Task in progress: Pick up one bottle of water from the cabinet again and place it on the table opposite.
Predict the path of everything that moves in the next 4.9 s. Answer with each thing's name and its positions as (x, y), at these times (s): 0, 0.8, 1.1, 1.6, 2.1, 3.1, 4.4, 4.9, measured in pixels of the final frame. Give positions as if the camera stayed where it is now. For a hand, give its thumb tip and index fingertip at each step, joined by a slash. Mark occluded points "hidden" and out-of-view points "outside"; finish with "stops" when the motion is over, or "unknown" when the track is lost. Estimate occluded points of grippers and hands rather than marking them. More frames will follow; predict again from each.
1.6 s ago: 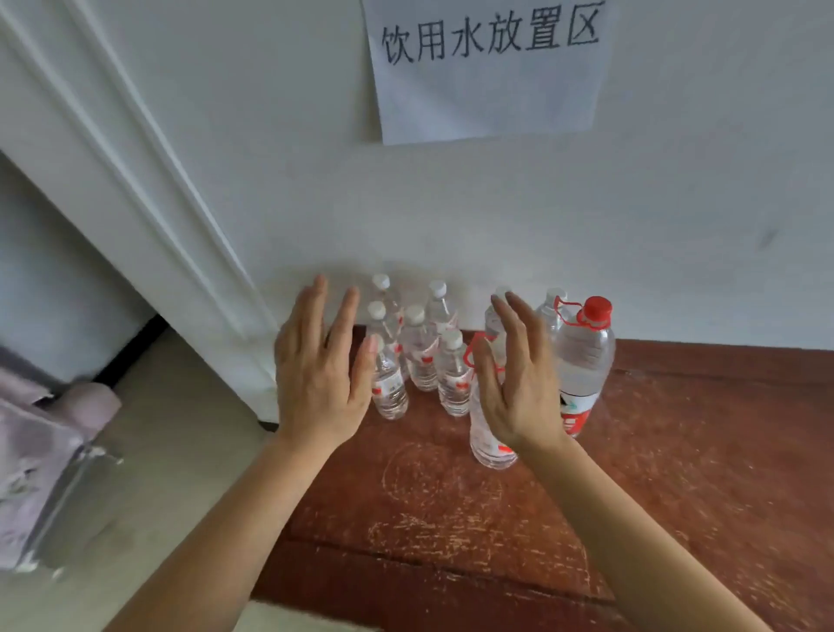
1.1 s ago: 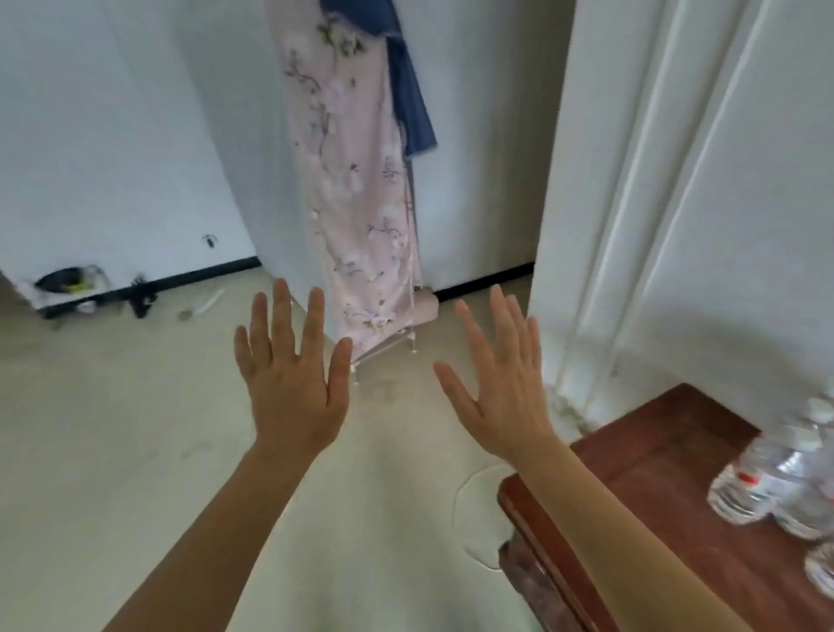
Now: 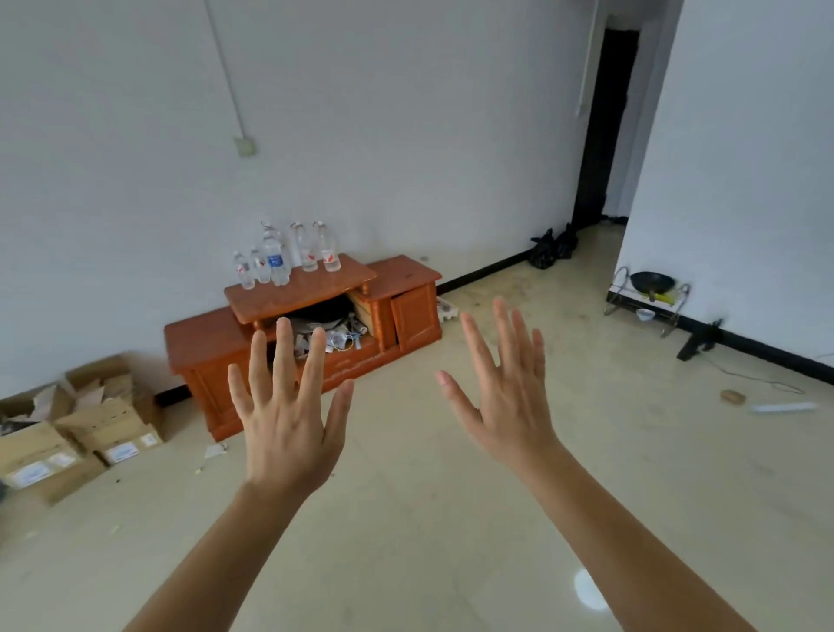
large water bottle with white cap and red handle: (327, 248) (327, 248) (327, 248) (327, 248) (327, 248) (322, 245) (208, 252) (100, 318)
left hand: (344, 382)/(314, 333) (288, 242)/(270, 226) (292, 236)/(278, 225) (270, 217)/(257, 208) (275, 212)/(268, 206) (325, 237)/(318, 229) (210, 265)/(197, 238) (122, 353)/(87, 299)
right hand: (443, 371)/(468, 311) (328, 241)/(339, 214) (325, 234)/(334, 213) (297, 214)/(304, 195) (296, 221)/(308, 206) (319, 250)/(323, 248) (214, 259)/(193, 234) (97, 332)/(54, 296)

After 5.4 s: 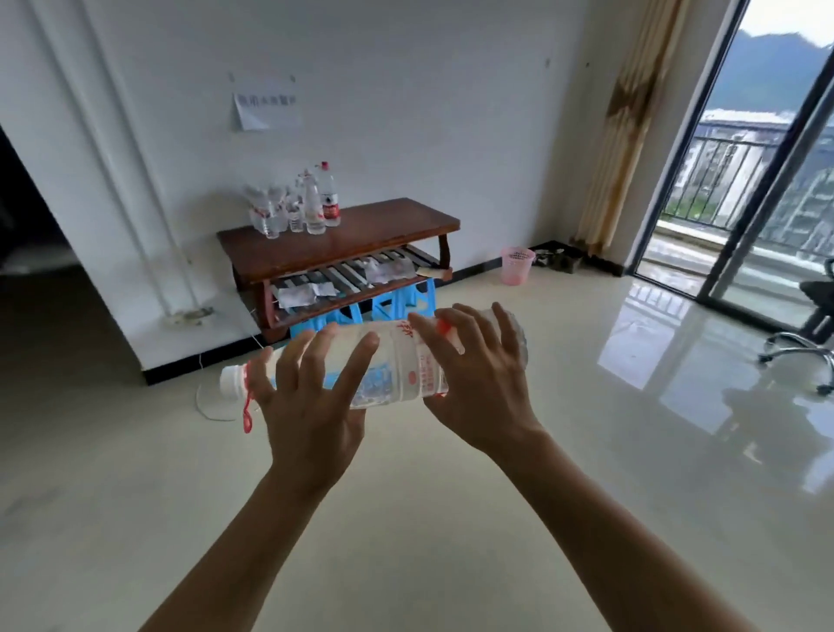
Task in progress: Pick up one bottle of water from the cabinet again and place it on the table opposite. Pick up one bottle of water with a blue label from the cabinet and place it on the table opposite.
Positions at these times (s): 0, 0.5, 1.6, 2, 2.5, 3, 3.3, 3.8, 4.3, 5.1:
large water bottle with white cap and red handle: (380, 364) (369, 241) (299, 190) (299, 201) (283, 207) (286, 203) (285, 204) (285, 204) hidden hidden
left hand: (354, 391)/(360, 332) (352, 254)/(355, 211) (286, 194)/(289, 168) (289, 190)/(254, 178) (274, 181)/(268, 181) (282, 175)/(278, 174) (277, 190)/(268, 180) (324, 196)/(329, 193) (362, 196)/(380, 178) (223, 603)/outside
right hand: (424, 384)/(422, 315) (389, 255)/(391, 206) (306, 196)/(309, 173) (304, 207)/(310, 196) (288, 217)/(294, 209) (282, 214)/(294, 208) (297, 217)/(308, 211) (341, 210)/(359, 205) (356, 217)/(375, 203) outside

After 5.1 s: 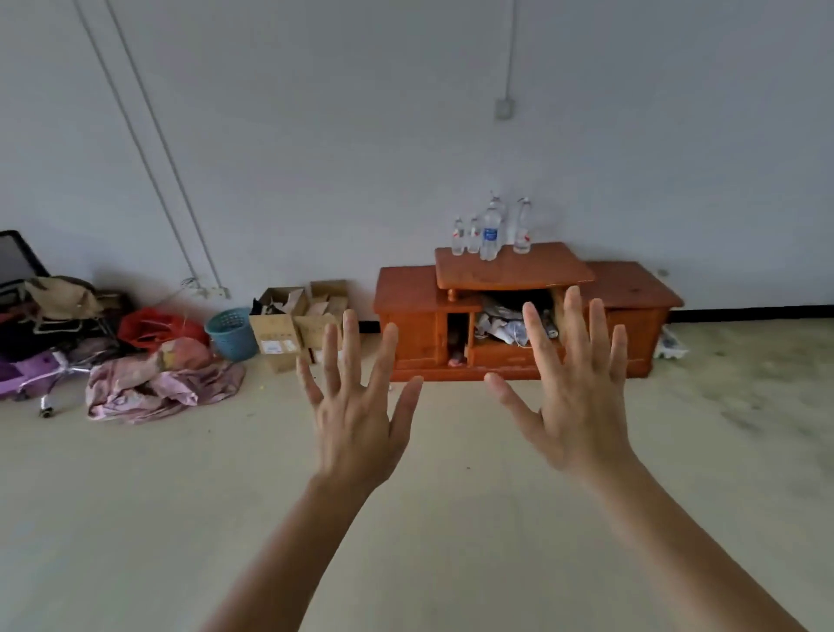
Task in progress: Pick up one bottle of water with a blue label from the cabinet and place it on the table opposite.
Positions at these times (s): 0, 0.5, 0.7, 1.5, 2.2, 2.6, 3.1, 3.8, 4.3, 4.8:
water bottle with blue label: (490, 232) (490, 232) (490, 232) (490, 232) (490, 232) (490, 232) (486, 232) (477, 262) (485, 270) (469, 237)
left hand: (413, 376)/(389, 329) (539, 238)/(522, 209) (564, 210)/(550, 183) (519, 166)/(507, 153) (515, 172)/(505, 170) (496, 210)/(507, 192) (485, 220)/(486, 207) (468, 258)/(472, 246) (481, 265)/(478, 256) (473, 238)/(462, 225)
right hand: (498, 372)/(534, 300) (596, 244)/(631, 203) (620, 211)/(650, 179) (547, 168)/(562, 147) (530, 166)/(539, 155) (505, 208)/(516, 193) (482, 235)/(489, 231) (490, 260)/(486, 247) (500, 266)/(489, 252) (485, 233)/(473, 220)

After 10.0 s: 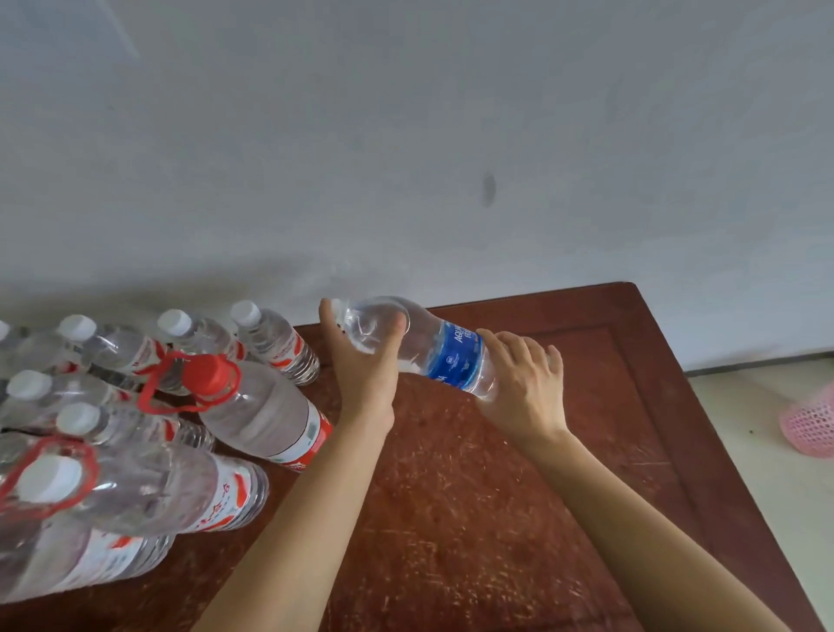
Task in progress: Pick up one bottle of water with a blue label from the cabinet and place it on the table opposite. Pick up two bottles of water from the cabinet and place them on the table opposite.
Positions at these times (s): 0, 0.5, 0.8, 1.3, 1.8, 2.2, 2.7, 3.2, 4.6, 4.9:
water bottle with blue label: (425, 347) (379, 309) (422, 329) (419, 338) (436, 376) (436, 376) hidden hidden hidden hidden
left hand: (407, 313)/(329, 291) (381, 292)/(337, 240) (441, 334)/(423, 279) (430, 344)/(414, 280) (352, 570)/(266, 488) unknown
right hand: (472, 388)/(484, 334) (379, 368)/(408, 317) (401, 377)/(435, 330) (414, 392)/(437, 339) (499, 482)/(503, 378) unknown

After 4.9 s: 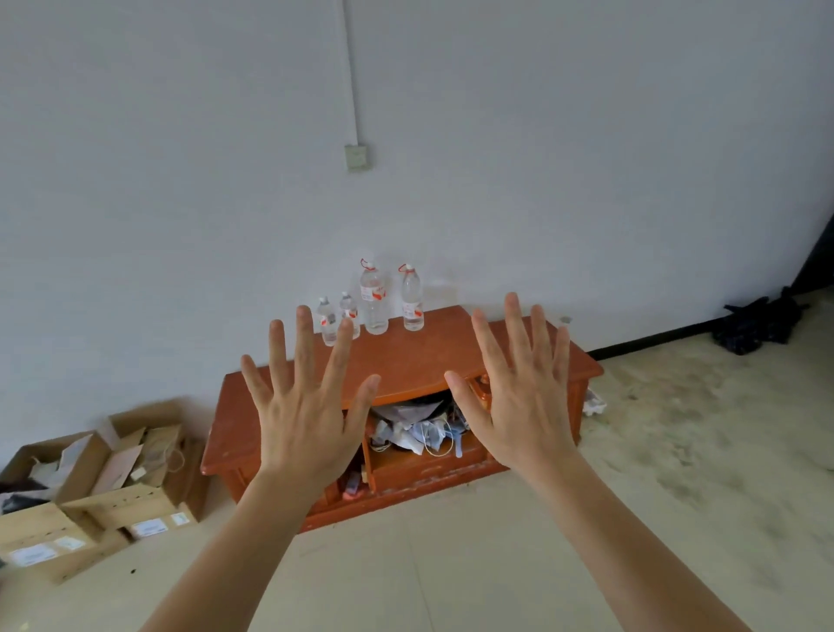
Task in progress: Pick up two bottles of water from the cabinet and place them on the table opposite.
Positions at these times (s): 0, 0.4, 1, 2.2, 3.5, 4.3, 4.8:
small water bottle with red and white label: (327, 322) (327, 322) (327, 322) (326, 319) (310, 299) outside hidden
small water bottle with red and white label: (349, 315) (349, 315) (349, 315) (349, 310) (357, 282) (65, 318) hidden
left hand: (371, 378)/(340, 321) (361, 285)/(345, 261) (372, 247)/(357, 234) (332, 313)/(316, 308) (319, 289)/(299, 287) (24, 474)/outside unknown
right hand: (453, 373)/(483, 307) (405, 283)/(418, 248) (402, 241)/(414, 225) (342, 314)/(354, 299) (352, 284)/(359, 266) (84, 344)/(61, 266) unknown

